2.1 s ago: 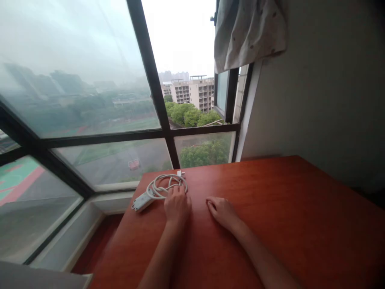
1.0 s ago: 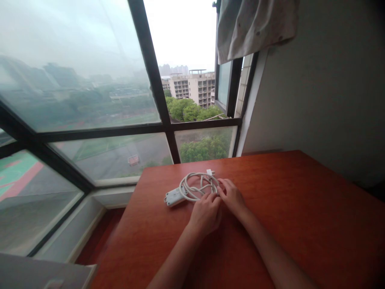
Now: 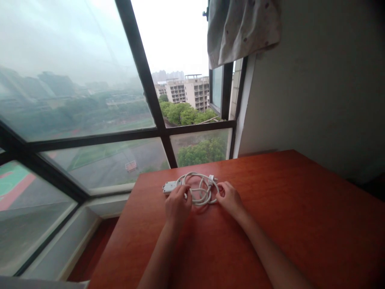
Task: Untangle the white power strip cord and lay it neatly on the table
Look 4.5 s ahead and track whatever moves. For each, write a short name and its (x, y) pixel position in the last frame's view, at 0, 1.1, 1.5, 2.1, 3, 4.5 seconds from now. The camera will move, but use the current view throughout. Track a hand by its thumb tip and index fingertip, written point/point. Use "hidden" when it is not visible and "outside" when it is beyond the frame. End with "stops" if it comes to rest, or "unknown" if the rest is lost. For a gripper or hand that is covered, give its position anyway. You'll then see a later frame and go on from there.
left hand: (188, 192)/(191, 190) (206, 204)/(208, 205) (206, 203)/(209, 204) (205, 200)/(208, 200) (207, 204)/(210, 200) (208, 202)/(209, 199)
right hand: (219, 193)/(216, 189) (210, 199)/(216, 181) (210, 197)/(214, 190) (219, 192)/(216, 184) (211, 195)/(214, 182) (212, 195)/(209, 193)

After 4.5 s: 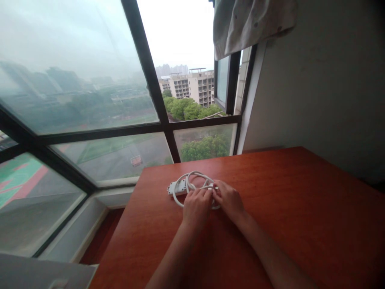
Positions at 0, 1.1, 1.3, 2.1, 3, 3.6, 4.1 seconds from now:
left hand: (211, 197)/(212, 194) (212, 197)/(214, 195) (214, 199)/(214, 195) (213, 196)/(214, 193) (207, 191)/(209, 185) stops

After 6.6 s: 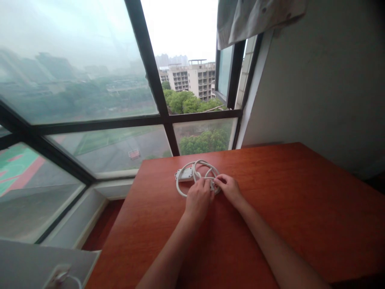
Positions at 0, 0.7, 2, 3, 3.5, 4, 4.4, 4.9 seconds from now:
white power strip with cord: (196, 176) (196, 175) (196, 176) (200, 174) (195, 180) (195, 184) (202, 185) (204, 184)
left hand: (211, 189)/(211, 185) (209, 188)/(210, 180) (205, 184)/(198, 184) (202, 186)/(198, 181) (194, 175)/(190, 175) (197, 177)/(194, 174) (207, 186)/(202, 176) (197, 184)/(200, 175)
right hand: (215, 179)/(215, 183) (213, 184)/(213, 180) (215, 183)/(213, 179) (215, 186)/(212, 184) (212, 198)/(206, 195) (217, 179)/(218, 168) (217, 177)/(215, 176) (223, 174)/(221, 175)

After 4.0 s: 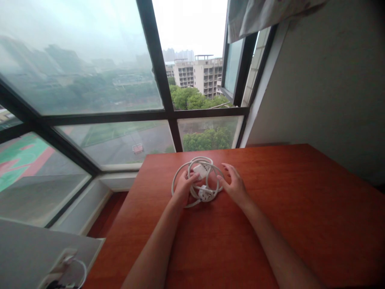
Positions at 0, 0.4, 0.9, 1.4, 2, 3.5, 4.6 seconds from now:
white power strip with cord: (197, 181) (204, 182) (207, 181) (208, 183) stops
left hand: (199, 174)/(197, 171) (210, 183)/(205, 173) (200, 180)/(203, 171) (201, 186)/(203, 179) (206, 186)/(207, 173) (194, 170)/(190, 173) (188, 185)/(188, 183)
right hand: (220, 176)/(221, 166) (220, 175)/(217, 173) (226, 172)/(224, 173) (226, 172)/(225, 174) (230, 175)/(226, 166) (207, 196)/(205, 189) (220, 186)/(213, 184)

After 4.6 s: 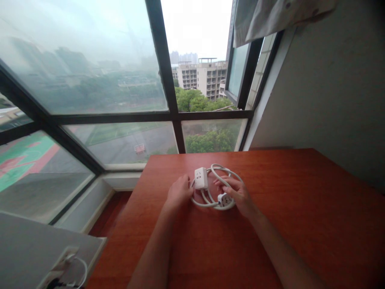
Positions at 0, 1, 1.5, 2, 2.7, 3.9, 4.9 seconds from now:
left hand: (191, 187)/(190, 184) (216, 208)/(214, 206) (194, 176)/(192, 179) (164, 163)/(164, 165) (184, 166)/(185, 166) (181, 166)/(182, 165) (193, 174)/(198, 173)
right hand: (224, 189)/(217, 186) (225, 189)/(219, 187) (230, 186)/(223, 184) (230, 178)/(221, 176) (209, 195)/(207, 182) (237, 175)/(233, 174) (234, 175)/(232, 172)

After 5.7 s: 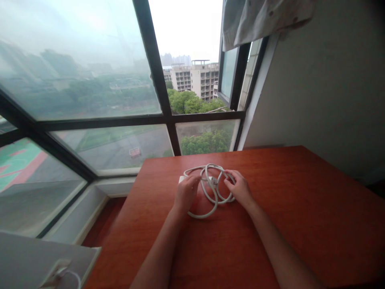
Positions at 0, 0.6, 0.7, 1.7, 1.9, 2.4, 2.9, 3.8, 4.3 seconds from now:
white power strip with cord: (207, 188) (207, 188) (207, 188) (202, 183) (201, 182) (210, 177) (221, 178) (218, 178) (216, 179)
left hand: (198, 180)/(202, 179) (199, 180)/(201, 177) (200, 181)/(202, 178) (201, 185)/(203, 175) (193, 180)/(194, 172) (190, 181)/(193, 172) (191, 182)/(195, 173) (220, 203)/(228, 202) (228, 206)/(237, 208)
right hand: (226, 179)/(224, 172) (227, 180)/(224, 170) (226, 181)/(223, 169) (218, 187)/(216, 187) (222, 186)/(218, 186) (255, 166)/(252, 165) (301, 180)/(300, 177) (261, 187)/(262, 183) (239, 186)/(241, 184)

